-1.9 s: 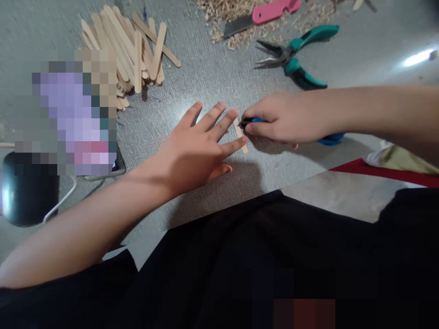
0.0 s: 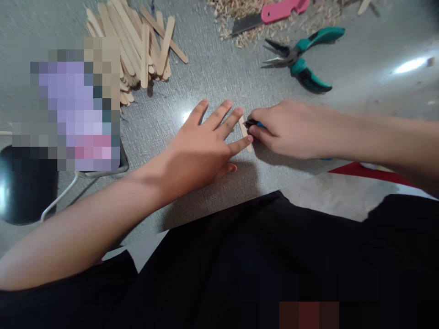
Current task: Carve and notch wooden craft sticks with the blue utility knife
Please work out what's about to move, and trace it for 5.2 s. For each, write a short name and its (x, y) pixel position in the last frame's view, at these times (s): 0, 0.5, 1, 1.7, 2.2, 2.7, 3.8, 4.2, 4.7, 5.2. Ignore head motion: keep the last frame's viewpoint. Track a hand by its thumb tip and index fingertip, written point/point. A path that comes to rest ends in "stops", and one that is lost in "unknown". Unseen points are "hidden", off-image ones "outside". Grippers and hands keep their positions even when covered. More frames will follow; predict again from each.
blue utility knife: (264, 127) (280, 134) (289, 40) (251, 105) (244, 111) (244, 110) (237, 110) (233, 110) (238, 113) (237, 110)
wooden craft stick: (245, 133) (235, 124) (230, 129) (208, 105) (212, 108) (212, 108) (210, 104) stops
left hand: (230, 162)/(251, 139) (238, 150)/(234, 146) (215, 126)/(217, 129) (201, 102)/(196, 115) (206, 106)/(198, 117) (210, 107)/(200, 115) (206, 112)/(199, 116) (210, 110)/(202, 116) (208, 107)/(199, 122) (206, 107)/(199, 121)
right hand: (249, 131)/(256, 138) (252, 120)/(268, 130) (237, 81)/(230, 70) (235, 113)/(236, 98) (234, 113)/(244, 118) (235, 114)/(246, 120) (224, 119)/(238, 119) (221, 120)/(235, 107) (231, 119)/(237, 103) (231, 114)/(239, 103)

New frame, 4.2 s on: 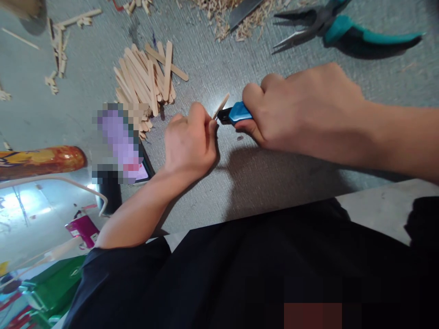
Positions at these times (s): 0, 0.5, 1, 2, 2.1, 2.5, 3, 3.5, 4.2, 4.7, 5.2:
blue utility knife: (246, 111) (252, 113) (251, 110) (246, 114) (245, 114) (244, 113) (253, 115) (253, 114) (252, 116) (245, 119) (239, 121)
left hand: (216, 120)/(213, 124) (214, 117)/(210, 131) (213, 117)/(210, 129) (216, 124)/(212, 136) (216, 125)/(212, 138) (210, 121)/(207, 132) (215, 122)/(208, 133) (214, 125)/(212, 133) (214, 127)/(210, 135) (213, 128)/(209, 144) (216, 126)/(208, 144)
right hand: (229, 128)/(251, 104) (240, 125)/(253, 99) (238, 120)/(256, 98) (238, 124)/(256, 107) (236, 127)/(255, 107) (232, 124)/(249, 104) (241, 125)/(258, 105) (241, 126)/(260, 106) (238, 127)/(257, 106) (238, 134)/(255, 112) (228, 135)/(247, 118)

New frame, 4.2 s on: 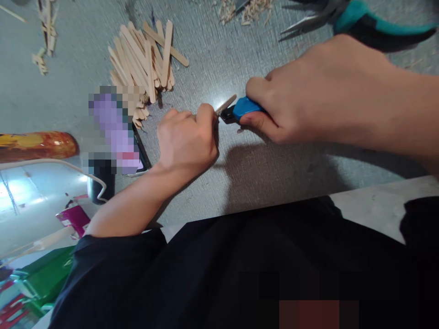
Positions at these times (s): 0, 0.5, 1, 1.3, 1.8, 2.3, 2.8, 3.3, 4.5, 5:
blue utility knife: (252, 109) (245, 112) (239, 114) (243, 110) (263, 108) (254, 108) (248, 110) (256, 109) (271, 85) (271, 101)
wooden craft stick: (222, 108) (219, 109) (216, 105) (217, 108) (218, 111) (219, 110) (218, 109) hidden (236, 112) (237, 106)
left hand: (213, 119)/(209, 127) (212, 119)/(207, 137) (215, 117)/(206, 136) (208, 121)/(205, 128) (212, 119)/(208, 128) stops
right hand: (238, 119)/(258, 99) (238, 127)/(256, 105) (227, 127)/(248, 111) (232, 124)/(248, 102) (244, 125)/(282, 101) (243, 126)/(276, 100) (238, 124)/(262, 112) (242, 124)/(277, 103) (223, 129)/(249, 116) (245, 127)/(265, 121)

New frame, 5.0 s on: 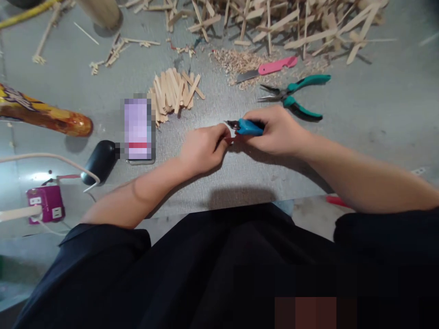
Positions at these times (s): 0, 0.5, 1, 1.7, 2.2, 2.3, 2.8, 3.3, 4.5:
blue utility knife: (251, 128) (252, 135) (248, 134) (242, 134) (251, 135) (250, 132) (248, 132) (248, 133) (255, 129)
wooden craft stick: (231, 129) (229, 129) (231, 128) (231, 127) (232, 128) (232, 128) (232, 129) (232, 129) (239, 115)
left hand: (225, 139)/(225, 142) (218, 134)/(218, 137) (221, 133)/(217, 137) (219, 135)/(215, 138) (224, 132)/(217, 137) (223, 132)/(216, 137) (224, 132)/(216, 138) (223, 134)/(215, 137) (220, 137)/(225, 140)
right hand: (235, 140)/(247, 140) (233, 139)/(252, 138) (230, 142)/(259, 136) (227, 143)/(254, 140) (230, 145)/(261, 136) (231, 141)/(263, 135) (230, 140)/(262, 137) (231, 142)/(256, 139) (229, 141)/(243, 128)

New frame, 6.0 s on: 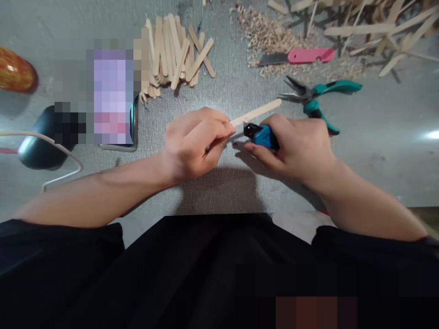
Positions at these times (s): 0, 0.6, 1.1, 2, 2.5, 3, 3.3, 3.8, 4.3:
blue utility knife: (265, 137) (264, 136) (264, 136) (265, 144) (264, 143) (263, 142) (261, 141) (259, 139) (246, 137)
wooden craft stick: (251, 115) (250, 109) (250, 114) (237, 131) stops
left hand: (229, 130)/(226, 141) (231, 136)/(226, 147) (232, 136)/(228, 145) (220, 154)/(224, 158) (223, 152)/(220, 163) (223, 154)/(224, 159) (222, 154)/(224, 159) (214, 160)/(230, 158) (212, 162)/(234, 153)
right hand: (242, 147)/(258, 138) (244, 144)/(258, 138) (241, 146)/(259, 143) (245, 146)/(262, 152) (247, 146)/(256, 151) (243, 146)/(255, 152) (245, 144)/(255, 150) (249, 146)/(259, 146) (245, 151)/(254, 149)

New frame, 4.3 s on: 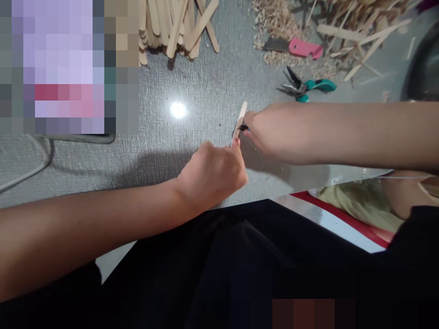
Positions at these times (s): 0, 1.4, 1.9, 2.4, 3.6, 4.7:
blue utility knife: (246, 128) (253, 139) (250, 138) (247, 137) (242, 136) (261, 127)
wooden craft stick: (239, 123) (239, 123) (239, 124) (239, 125) (239, 126) (274, 107)
left hand: (214, 154)/(233, 145) (228, 156)/(233, 146) (222, 155)/(234, 146) (224, 152)/(224, 162) (227, 152)/(222, 167) (276, 108)/(245, 127)
right hand: (243, 143)/(256, 140) (245, 143)/(248, 146) (248, 144)/(252, 144) (246, 153)/(250, 150) (252, 158)/(249, 152) (245, 126)/(242, 114)

